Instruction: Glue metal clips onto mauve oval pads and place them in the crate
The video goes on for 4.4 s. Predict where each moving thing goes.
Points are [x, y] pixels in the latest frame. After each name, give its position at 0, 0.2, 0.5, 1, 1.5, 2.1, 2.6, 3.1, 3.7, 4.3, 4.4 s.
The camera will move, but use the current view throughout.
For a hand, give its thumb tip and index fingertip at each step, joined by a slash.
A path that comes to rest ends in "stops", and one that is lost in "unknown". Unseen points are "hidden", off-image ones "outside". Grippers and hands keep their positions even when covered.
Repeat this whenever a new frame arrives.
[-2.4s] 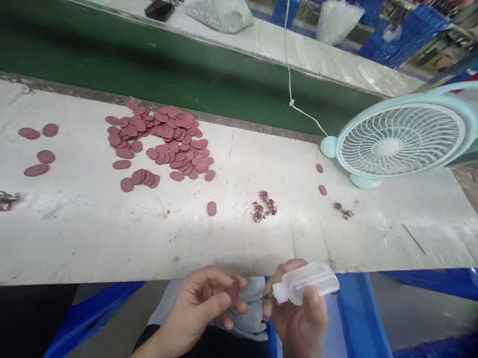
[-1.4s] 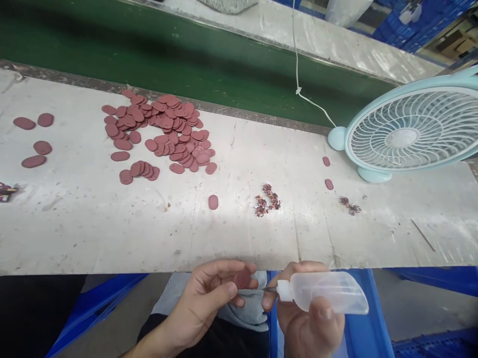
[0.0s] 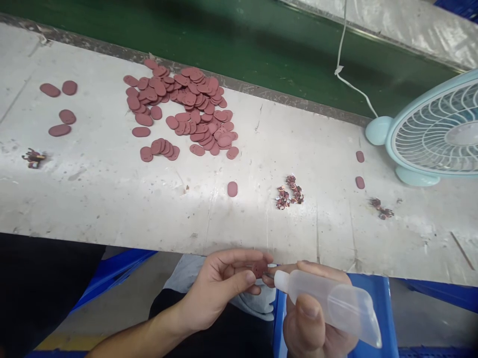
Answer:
translucent glue bottle: hidden [339, 306] [334, 306] [353, 243] [358, 227] stops
mauve oval pad: [258, 268] [257, 270] [257, 270] [251, 262] [245, 257] [239, 251] [249, 262] [250, 262] stops
small metal clip: hidden hidden hidden hidden [291, 194] [292, 243] [263, 265] [262, 259] [263, 263] [262, 257] [264, 257]
left hand: [258, 273]/[266, 258] [257, 273]/[264, 257] [256, 271]/[262, 256] [247, 263]/[254, 251] [240, 257]/[247, 246] [236, 252]/[240, 239] [248, 275]/[250, 256] [253, 276]/[250, 276] [252, 275]/[248, 276] [254, 274]/[252, 276] [256, 273]/[252, 276]

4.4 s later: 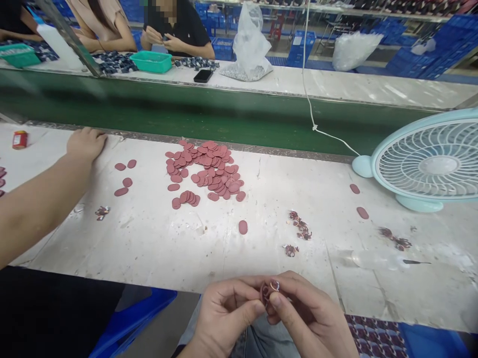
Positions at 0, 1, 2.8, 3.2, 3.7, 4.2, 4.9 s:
translucent glue bottle: [369, 260] [369, 260] [369, 260] [380, 261] [344, 286] [353, 302] [337, 324]
mauve oval pad: [264, 293] [291, 294] outside hidden hidden hidden hidden
mauve oval pad: [243, 227] [243, 227] [224, 246] [267, 290] [261, 292] [264, 300] [266, 301]
small metal clip: [273, 288] [299, 289] outside hidden hidden hidden hidden
left hand: [267, 303]/[265, 308] [266, 292]/[265, 281] [229, 252]/[223, 243] [260, 291]/[263, 277] [262, 304]/[264, 276] [262, 299]/[264, 282] [268, 314]/[265, 291]
right hand: [270, 294]/[258, 288] [307, 301]/[297, 291] outside [401, 253]/[381, 240] [365, 279]/[314, 278] [360, 300]/[329, 282] [314, 316]/[318, 291]

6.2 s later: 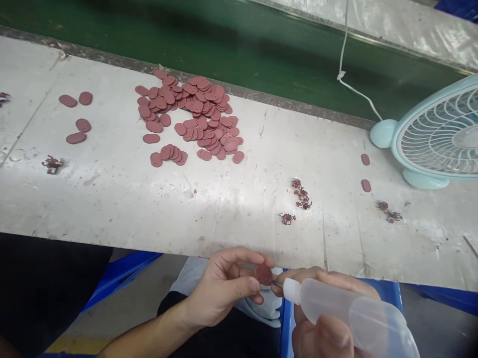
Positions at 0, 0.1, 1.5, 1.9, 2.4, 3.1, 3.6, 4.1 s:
translucent glue bottle: [351, 314] [350, 315] [356, 225] stops
mauve oval pad: [263, 273] [263, 274] [244, 259] [255, 264] [260, 272] [262, 270] [286, 280] [307, 286]
small metal clip: [288, 219] [288, 219] [296, 230] [273, 272] [269, 273] [270, 264] [292, 270] [311, 281]
left hand: [262, 285]/[262, 262] [262, 284]/[262, 262] [239, 261]/[241, 253] [251, 276]/[249, 254] [254, 282]/[251, 273] [258, 276]/[257, 276] [267, 279]/[269, 256] [223, 163]/[219, 139]
right hand: [334, 312]/[330, 279] [334, 313]/[329, 281] [291, 232]/[292, 225] [281, 290]/[276, 278] [270, 287]/[259, 266] [268, 279]/[263, 257] [294, 283]/[293, 268] [314, 292]/[307, 274]

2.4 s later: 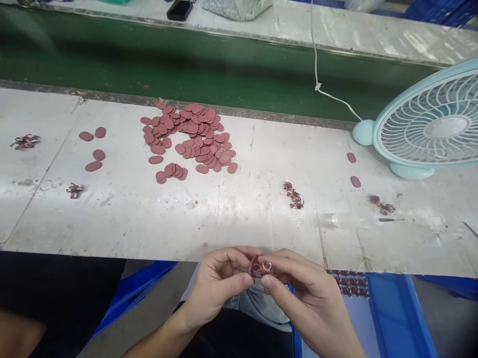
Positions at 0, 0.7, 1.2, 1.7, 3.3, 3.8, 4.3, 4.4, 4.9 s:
translucent glue bottle: [348, 221] [348, 221] [348, 221] [348, 221] [348, 221] [348, 221] [348, 221] [348, 221] [360, 204]
mauve oval pad: [254, 266] [256, 263] [276, 270] [303, 278] [294, 311] [297, 311] [319, 314] stops
mauve oval pad: hidden hidden hidden hidden hidden hidden [267, 266] [278, 275] [268, 270]
small metal clip: [264, 267] [264, 259] [287, 264] [315, 280] [295, 310] [298, 310] [319, 312] stops
bunch of mauve oval pads: hidden hidden [208, 153] [204, 154] [225, 213] stops
left hand: [252, 277]/[249, 269] [255, 272]/[253, 271] [262, 272]/[263, 251] [219, 175]/[214, 154] unknown
right hand: [265, 279]/[254, 261] [264, 272]/[257, 253] [287, 275]/[284, 261] [311, 285]/[304, 269] [291, 312]/[290, 311] [295, 310]/[292, 309] [418, 293]/[369, 279] [414, 260]/[368, 244] [383, 214]/[358, 212]

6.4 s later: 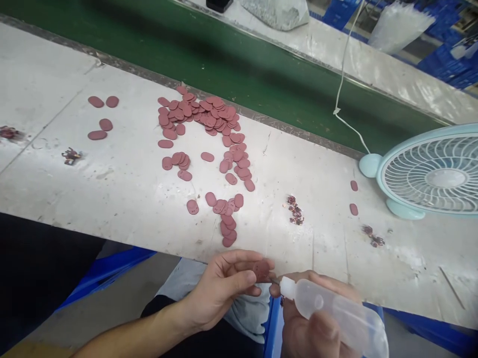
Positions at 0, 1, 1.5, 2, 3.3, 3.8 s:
translucent glue bottle: [336, 313] [330, 312] [324, 311] [343, 255] [371, 253] [371, 253]
mauve oval pad: [261, 270] [259, 271] [258, 268] [253, 265] [249, 261] [255, 268]
small metal clip: hidden hidden hidden hidden [269, 276] [265, 268]
left hand: [260, 275]/[263, 258] [257, 276]/[262, 259] [257, 275]/[260, 258] [251, 268]/[255, 255] [242, 272]/[244, 257] [248, 278]/[250, 263]
right hand: [327, 305]/[321, 279] [319, 305]/[316, 277] [311, 303]/[312, 279] [366, 260]/[355, 246] [274, 277]/[276, 267] [263, 276]/[258, 261]

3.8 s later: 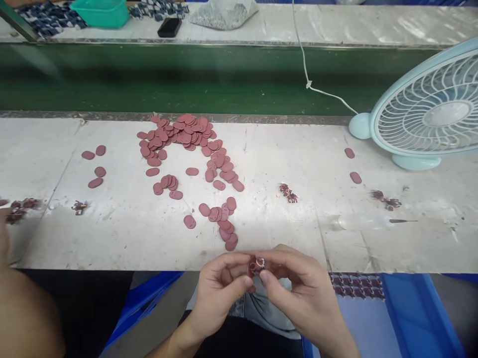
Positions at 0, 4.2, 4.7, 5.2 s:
translucent glue bottle: [360, 223] [360, 223] [356, 202] [362, 203]
right hand: [261, 272]/[250, 259] [398, 276]/[344, 264] [375, 216]/[367, 207] [357, 203]/[364, 195]

